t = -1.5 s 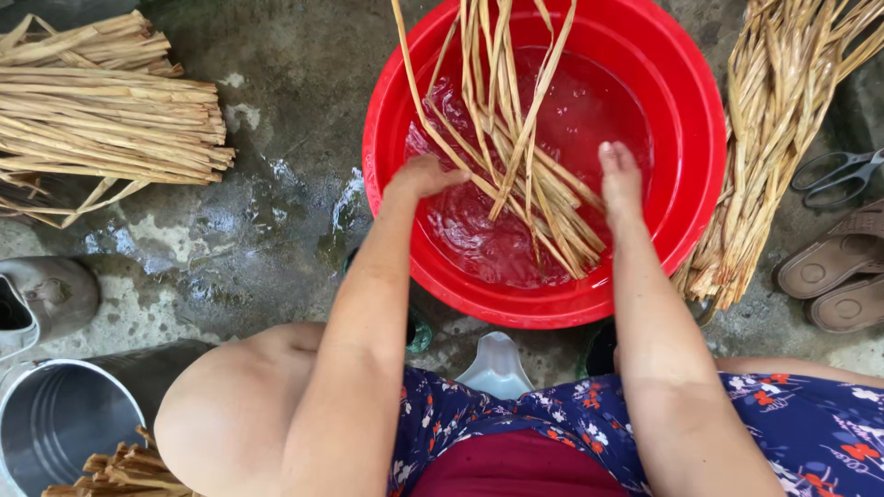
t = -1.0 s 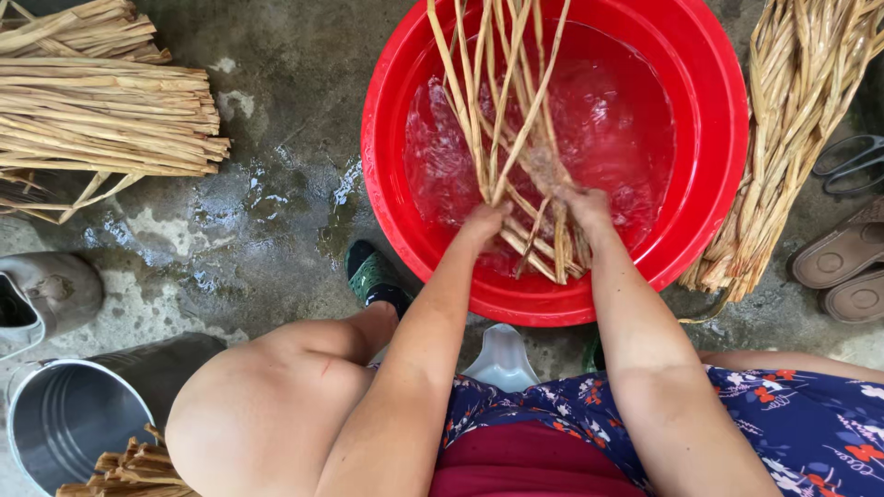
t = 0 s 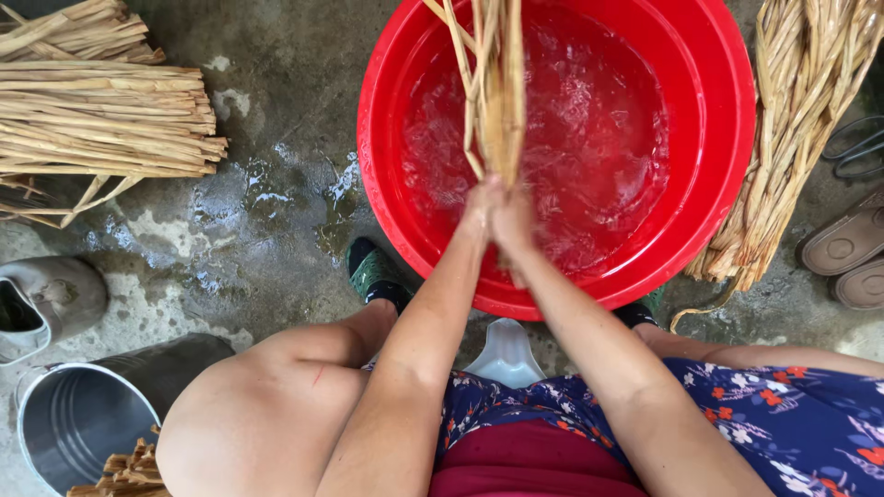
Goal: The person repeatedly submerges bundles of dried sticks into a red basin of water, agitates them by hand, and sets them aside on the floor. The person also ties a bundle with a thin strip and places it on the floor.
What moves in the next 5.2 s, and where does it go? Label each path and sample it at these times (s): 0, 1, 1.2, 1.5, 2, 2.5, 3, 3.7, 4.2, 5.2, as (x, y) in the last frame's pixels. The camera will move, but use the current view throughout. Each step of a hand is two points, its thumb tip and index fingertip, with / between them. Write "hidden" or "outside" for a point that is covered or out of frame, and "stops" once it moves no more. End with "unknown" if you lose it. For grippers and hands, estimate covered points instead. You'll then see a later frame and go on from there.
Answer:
small bunch of dried stalks: (497, 104) (510, 116) (514, 113) (514, 111) (507, 114) (507, 104) (519, 89) (525, 97) (565, 106) (504, 110)
left hand: (503, 168)/(516, 176) (506, 185)/(504, 189) (526, 188)/(516, 186) (492, 181)/(494, 184) (466, 163)/(465, 173) (515, 160)/(532, 172) (520, 167)/(535, 176) (538, 171)/(519, 160) (572, 258)/(578, 210) (518, 145)/(524, 158)
right hand: (494, 181)/(483, 180) (532, 180)/(532, 180) (529, 175)/(525, 181) (550, 175)/(554, 183) (556, 172)/(556, 168) (521, 176)/(511, 186) (531, 162)/(524, 164) (531, 165)/(529, 165) (551, 172)/(560, 174) (513, 154)/(522, 145)

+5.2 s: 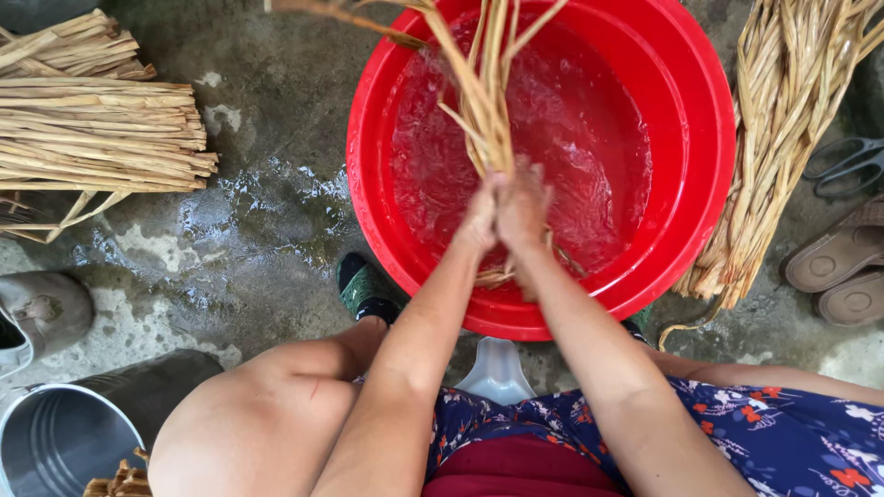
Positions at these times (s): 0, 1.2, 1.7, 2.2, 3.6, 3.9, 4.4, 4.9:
small bunch of dried stalks: (490, 131) (501, 143) (498, 150) (485, 173) (524, 231) (488, 226) (486, 231) (494, 238)
left hand: (505, 165)/(511, 177) (511, 167)/(524, 163) (500, 162)/(523, 167) (495, 172)/(498, 182) (531, 177)/(548, 179) (488, 151)/(501, 157) (480, 142)/(496, 145) (487, 149)/(508, 153)
right hand: (499, 175)/(509, 165) (504, 168)/(510, 149) (510, 170)/(527, 152) (521, 161)/(538, 149) (541, 166)/(560, 141) (467, 190)/(480, 153) (479, 198)/(478, 172) (490, 189)/(492, 167)

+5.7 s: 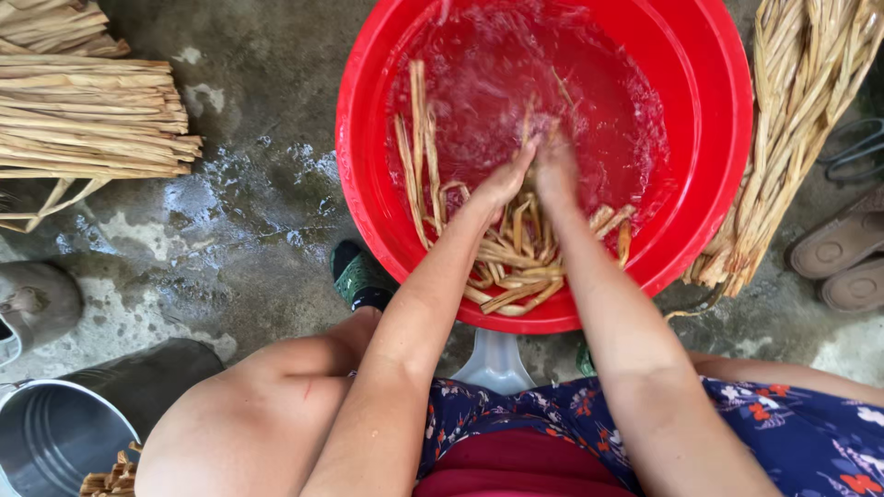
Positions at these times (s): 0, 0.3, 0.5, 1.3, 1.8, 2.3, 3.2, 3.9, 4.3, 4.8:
small bunch of dried stalks: (517, 232) (510, 187) (507, 180) (511, 161) (511, 158) (513, 117) (486, 110) (518, 127) (509, 132) (508, 127)
left hand: (528, 124)/(533, 129) (454, 74)/(422, 82) (479, 129)/(460, 144) (505, 159)/(527, 163) (527, 163)/(526, 159) (506, 74)/(489, 61) (487, 141)/(497, 136) (509, 178)/(490, 171) (498, 194)/(499, 189) (480, 168)/(485, 179)
right hand: (539, 129)/(549, 115) (643, 117)/(633, 117) (523, 157)/(518, 172) (518, 154)/(531, 132) (529, 145)/(528, 145) (504, 170)/(519, 130) (482, 175)/(507, 134) (573, 186)/(572, 171) (555, 136)/(563, 88) (495, 183)/(497, 179)

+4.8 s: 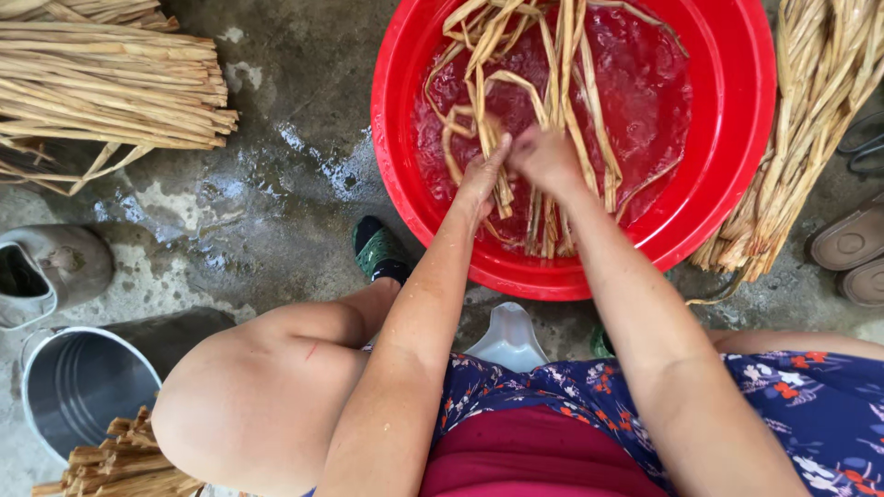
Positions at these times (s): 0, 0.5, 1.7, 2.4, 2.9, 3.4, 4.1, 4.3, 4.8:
small bunch of dried stalks: (532, 104) (543, 120) (538, 122) (547, 120) (522, 107) (528, 108) (545, 101) (559, 105) (566, 109)
left hand: (503, 144)/(507, 156) (538, 197)/(528, 198) (547, 196)/(543, 192) (550, 196)/(552, 185) (522, 168)/(519, 169) (517, 183)/(512, 184) (536, 192)/(536, 192) (561, 215)/(560, 197) (576, 250)/(572, 243)
right hand: (517, 157)/(520, 153) (548, 207)/(563, 210) (549, 170)/(547, 173) (568, 162)/(572, 159) (581, 153)/(584, 147) (632, 131)/(633, 124) (528, 163)/(539, 158) (531, 165)/(533, 161) (541, 203)/(549, 204)

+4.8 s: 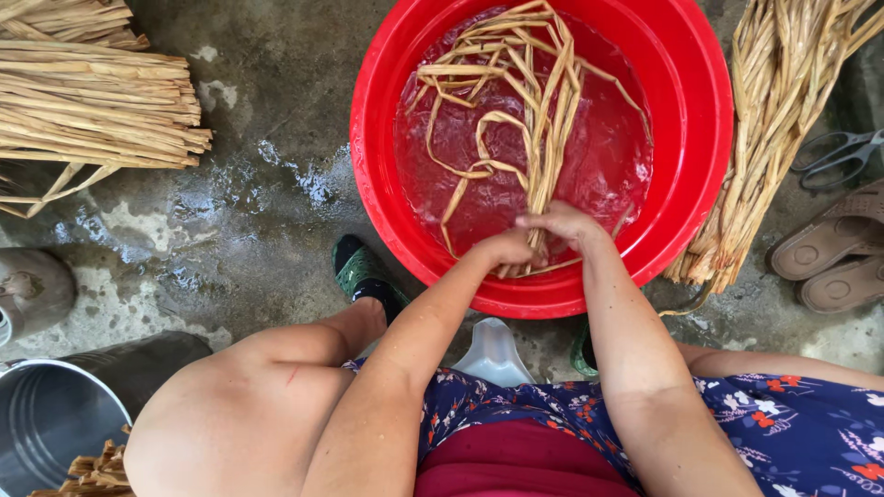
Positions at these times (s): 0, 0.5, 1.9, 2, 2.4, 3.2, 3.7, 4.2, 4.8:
small bunch of dried stalks: (539, 127) (555, 118) (463, 73) (455, 75) (494, 120) (787, 3) outside (860, 161) (836, 162)
left hand: (552, 264)/(549, 257) (519, 183)/(513, 189) (344, 10)/(340, 10) outside (465, 103)/(452, 132) (643, 26)/(709, 21) unknown
right hand: (518, 218)/(526, 219) (544, 190)/(542, 192) (536, 182)/(541, 167) (522, 198)/(521, 173) (575, 182)/(583, 180) outside outside (774, 238)/(801, 235) (778, 233)/(846, 215)

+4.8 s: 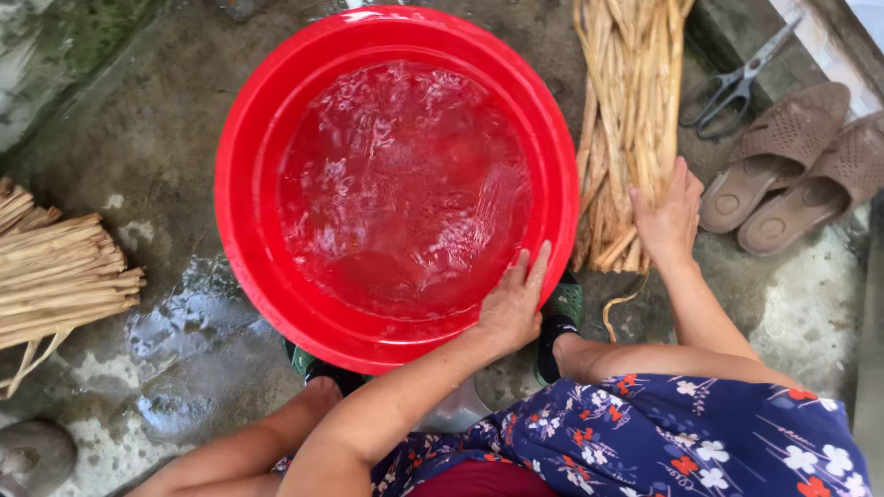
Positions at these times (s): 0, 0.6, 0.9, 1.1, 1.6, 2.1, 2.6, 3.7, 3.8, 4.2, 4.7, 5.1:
red plastic basin: (396, 191) (378, 184) (330, 177) (310, 180) (291, 179) (288, 171) stops
large bundle of dried stalks: (622, 124) (622, 124) (622, 124) (622, 124) (622, 124) (623, 146) (606, 149) (603, 145) (600, 142) (546, 131) (545, 139) (555, 127)
thin dried strip: (619, 301) (619, 301) (619, 301) (619, 301) (619, 301) (619, 301) (619, 301) (708, 175) (703, 177) (609, 182) (602, 184) (602, 185)
left hand: (534, 316)/(539, 242) (466, 357)/(492, 287) (347, 363)/(395, 320) (309, 364)/(361, 323) (401, 299)/(414, 254) (594, 242)/(552, 194) (628, 229)/(551, 193) (610, 227)/(546, 196) (606, 222)/(552, 197) (536, 206)/(509, 188) (540, 218)/(479, 177) (543, 214)/(486, 170)
right hand: (628, 195)/(678, 160) (537, 232)/(533, 189) (469, 275)/(470, 283) (454, 280)/(454, 283) (705, 198)/(700, 190) (658, 208)/(680, 197) (623, 240)/(641, 215) (637, 205)/(635, 200) (625, 208)/(621, 203) (540, 202)/(527, 195) (536, 221)/(528, 225) (558, 230)/(550, 229)

